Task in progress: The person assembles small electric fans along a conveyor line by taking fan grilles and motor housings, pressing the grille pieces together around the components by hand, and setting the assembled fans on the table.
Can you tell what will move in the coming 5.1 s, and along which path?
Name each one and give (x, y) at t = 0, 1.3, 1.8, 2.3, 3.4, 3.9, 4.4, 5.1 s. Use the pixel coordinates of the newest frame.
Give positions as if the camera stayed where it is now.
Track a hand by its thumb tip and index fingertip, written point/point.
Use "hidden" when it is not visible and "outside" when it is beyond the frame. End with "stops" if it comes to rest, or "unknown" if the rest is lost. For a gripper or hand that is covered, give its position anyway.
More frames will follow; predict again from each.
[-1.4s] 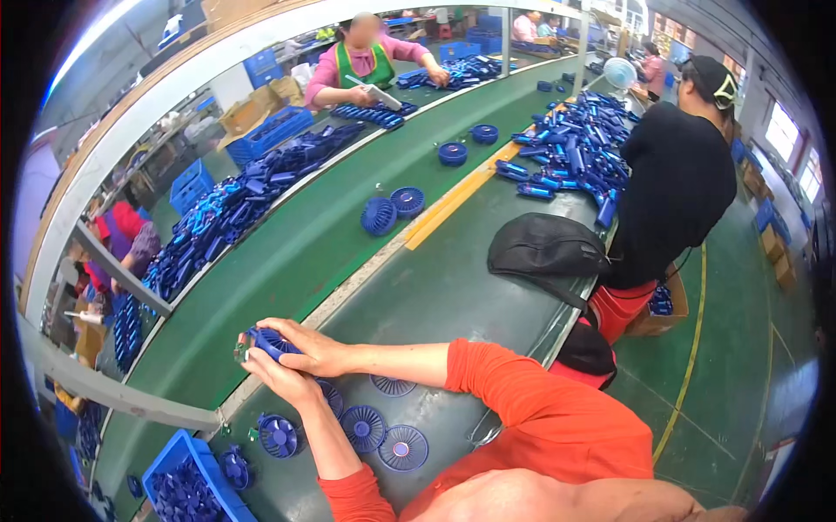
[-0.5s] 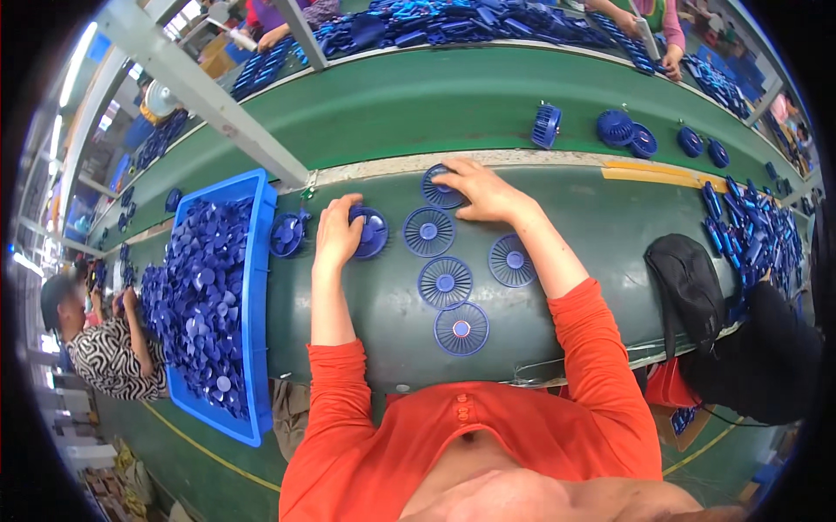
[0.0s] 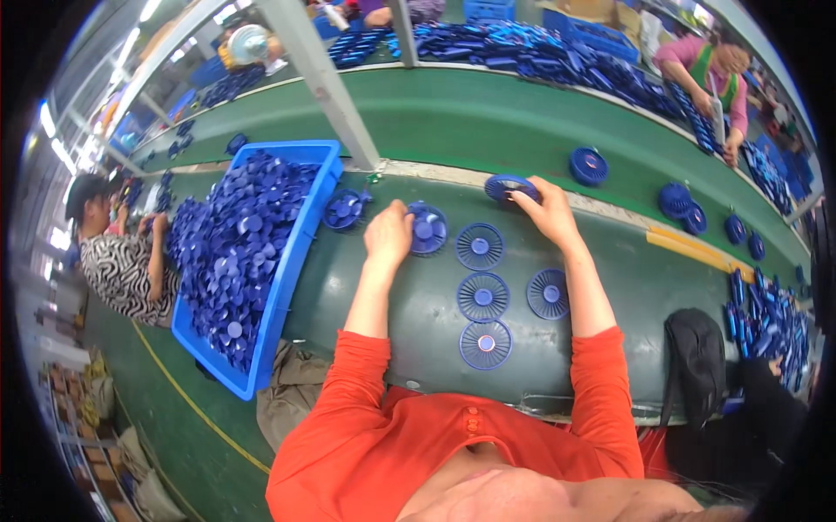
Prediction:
blue fan motor housing: (425, 228) (451, 186) (564, 178) (632, 152) stops
blue fan motor housing: (344, 209) (344, 209) (344, 209) (372, 209) (501, 189) (542, 172) (615, 166) (578, 131)
round blue fan grille: (512, 191) (463, 182) (565, 175) (633, 151) stops
round blue fan grille: (479, 247) (479, 247) (479, 247) (476, 245) (506, 189) (544, 175) (613, 164) (580, 128)
left hand: (410, 216)/(401, 214) (506, 183)/(493, 166) (428, 179)/(412, 156) (368, 206)/(368, 189) (472, 172)/(500, 169) (514, 194)/(498, 166) (506, 198)/(504, 180) (515, 206)/(504, 186)
right hand: (514, 196)/(520, 193) (520, 193)/(504, 164) (573, 174)/(598, 155) (480, 259)/(473, 216) (490, 214)/(503, 167) (523, 177)/(502, 164) (554, 181)/(586, 162) (552, 192)/(552, 188)

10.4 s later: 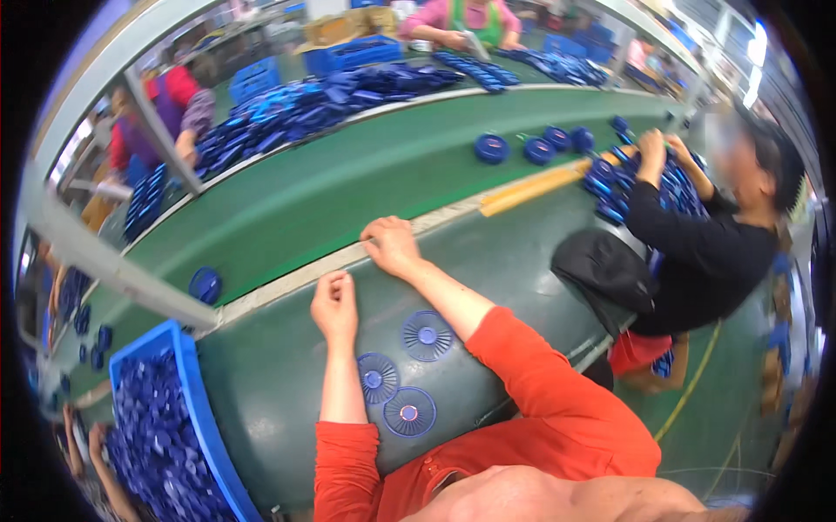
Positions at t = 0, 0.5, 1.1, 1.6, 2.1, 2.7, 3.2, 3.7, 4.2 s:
round blue fan grille: (427, 335) (427, 335) (427, 335) (434, 339) (394, 299) (382, 284) (339, 260) (341, 245) (393, 208)
blue fan motor housing: (204, 284) (204, 284) (204, 284) (204, 284) (241, 272) (290, 247) (335, 267) (346, 247) (390, 209)
left hand: (346, 276)/(344, 275) (361, 273)/(357, 270) (364, 266)/(361, 266) (333, 256)/(338, 251) (255, 265)/(233, 271) (272, 240)/(268, 239) (291, 250)/(320, 233) (322, 249)/(319, 234) (339, 249)/(345, 220)
right hand: (369, 244)/(368, 239) (383, 238)/(381, 233) (395, 243)/(388, 232) (450, 365)/(426, 330) (391, 301)/(389, 275) (378, 307)/(373, 265) (340, 288)/(331, 234) (343, 264)/(333, 223) (378, 224)/(396, 186)

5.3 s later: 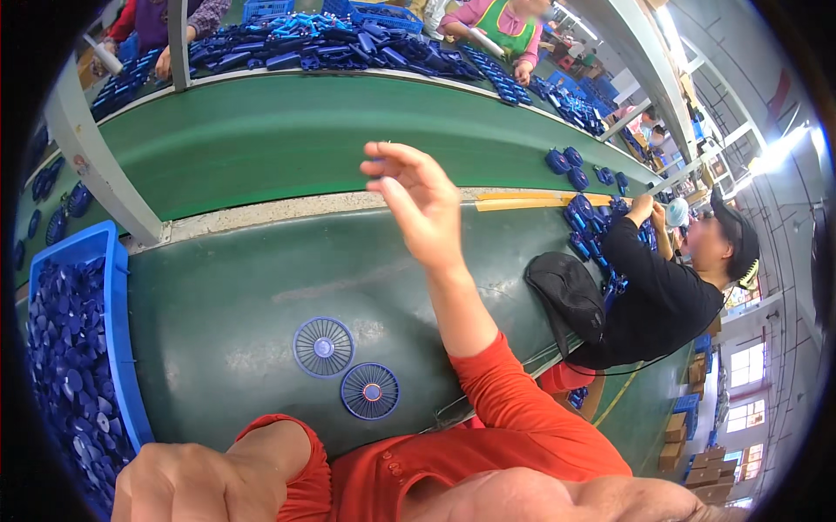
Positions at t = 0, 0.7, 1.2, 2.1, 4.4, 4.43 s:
right hand: (384, 183)/(381, 148) (687, 303)/(699, 319) (677, 336)/(678, 360) (594, 441)/(551, 439) (584, 467)/(543, 470) (585, 468)/(543, 471)

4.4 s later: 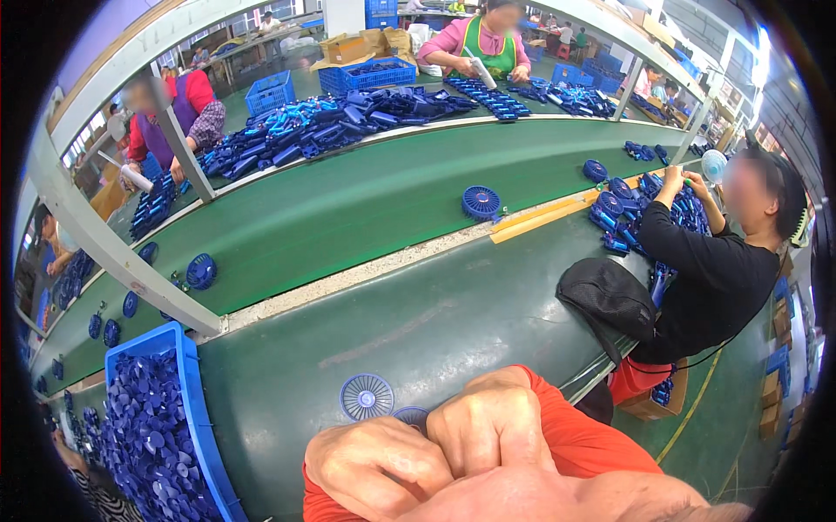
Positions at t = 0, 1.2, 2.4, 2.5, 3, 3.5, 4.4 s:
round blue fan grille: (367, 398) (367, 398) (345, 283) (357, 265) (354, 282) (354, 253) (341, 271)
blue fan motor housing: (201, 271) (201, 271) (296, 264) (321, 262) (341, 302) (340, 269) (337, 276)
left hand: outside/(402, 505) (270, 254)/(254, 246) (285, 255)/(283, 254) (304, 257)/(315, 250) (322, 269)/(341, 257) (331, 267)/(319, 251) (320, 280)/(299, 262)
right hand: (561, 496)/(513, 497) (374, 407)/(333, 372) (342, 288)/(336, 263) (347, 274)/(344, 242) (349, 294)/(335, 265) (361, 274)/(345, 249) (340, 289)/(342, 255)

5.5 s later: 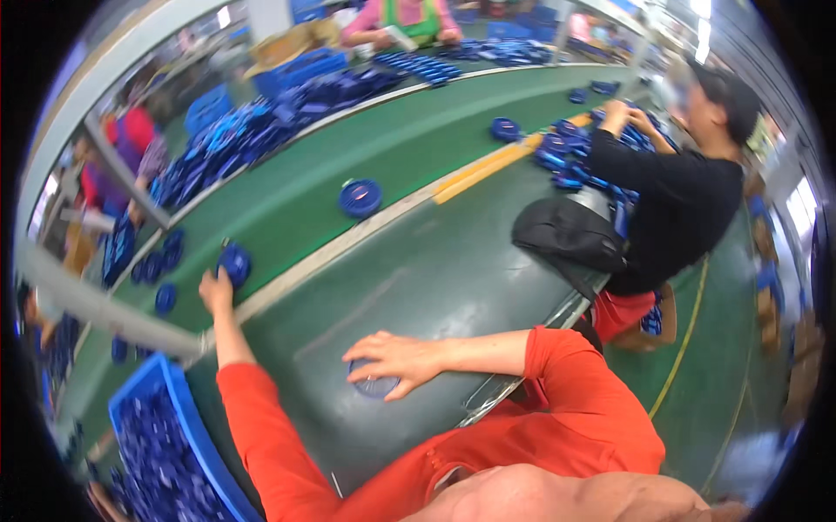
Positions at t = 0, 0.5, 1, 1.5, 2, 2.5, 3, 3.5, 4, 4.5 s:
round blue grille with logo: (375, 375) (363, 310) (323, 273) (325, 277) (318, 274) (340, 200) (343, 189) stops
blue fan motor housing: (234, 265) (290, 255) (319, 275) (320, 279) (313, 277) (340, 204) (342, 192) stops
left hand: (215, 267)/(204, 270) (261, 250)/(265, 248) (274, 265)/(298, 248) (290, 276)/(286, 265) (287, 274)/(281, 264) (304, 275)/(300, 269) (311, 277)/(310, 273) (318, 275)/(316, 271) stops
right hand: (389, 401)/(352, 380) (353, 341)/(333, 292) (312, 310)/(300, 258) (307, 278)/(293, 250) (310, 279)/(299, 252) (335, 220)/(347, 185) (343, 232)/(340, 220) (348, 225)/(346, 223) (350, 225)/(348, 221) (353, 222)/(350, 217)

